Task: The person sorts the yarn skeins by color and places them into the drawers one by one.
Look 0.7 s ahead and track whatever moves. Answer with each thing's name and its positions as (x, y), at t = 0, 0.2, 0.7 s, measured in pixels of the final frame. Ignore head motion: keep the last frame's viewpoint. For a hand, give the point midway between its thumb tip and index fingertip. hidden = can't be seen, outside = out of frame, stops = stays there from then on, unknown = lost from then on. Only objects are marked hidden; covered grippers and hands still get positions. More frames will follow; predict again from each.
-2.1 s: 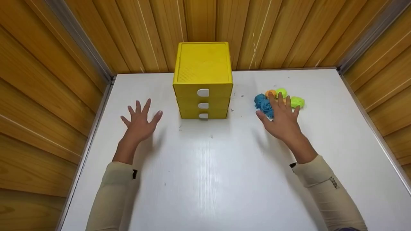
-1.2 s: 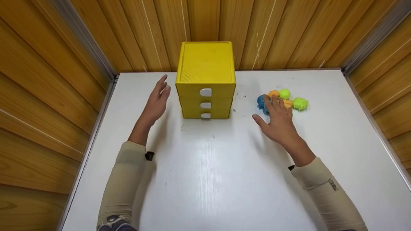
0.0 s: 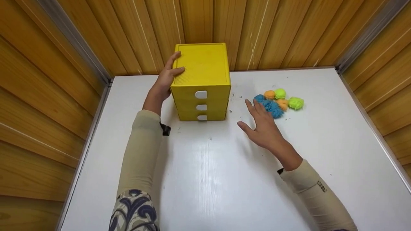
right hand: (246, 113) (242, 113) (232, 111)

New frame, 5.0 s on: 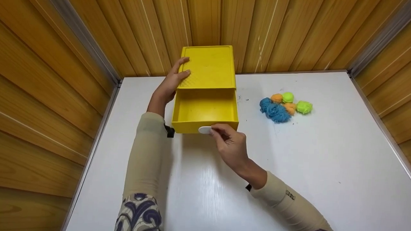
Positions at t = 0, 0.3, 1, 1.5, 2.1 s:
right hand: (213, 132) (214, 135) (217, 138) (251, 123) (279, 114)

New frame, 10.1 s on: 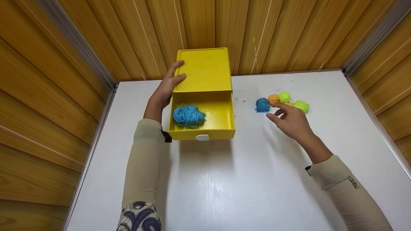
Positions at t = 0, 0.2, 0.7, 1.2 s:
right hand: (272, 111) (273, 109) (268, 105) (266, 104)

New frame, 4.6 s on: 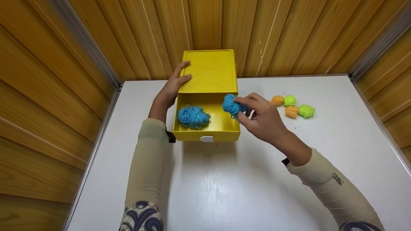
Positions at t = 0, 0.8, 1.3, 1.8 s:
small blue yarn skein: (233, 105) (223, 113) (219, 118) (219, 118)
right hand: (239, 108) (226, 116) (227, 113) (225, 138)

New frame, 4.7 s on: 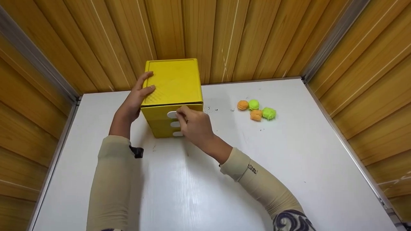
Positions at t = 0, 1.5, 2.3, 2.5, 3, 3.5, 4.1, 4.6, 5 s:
right hand: (180, 116) (182, 117) (183, 126) (183, 126) (182, 126) (183, 126) (183, 126) (183, 129) (183, 136)

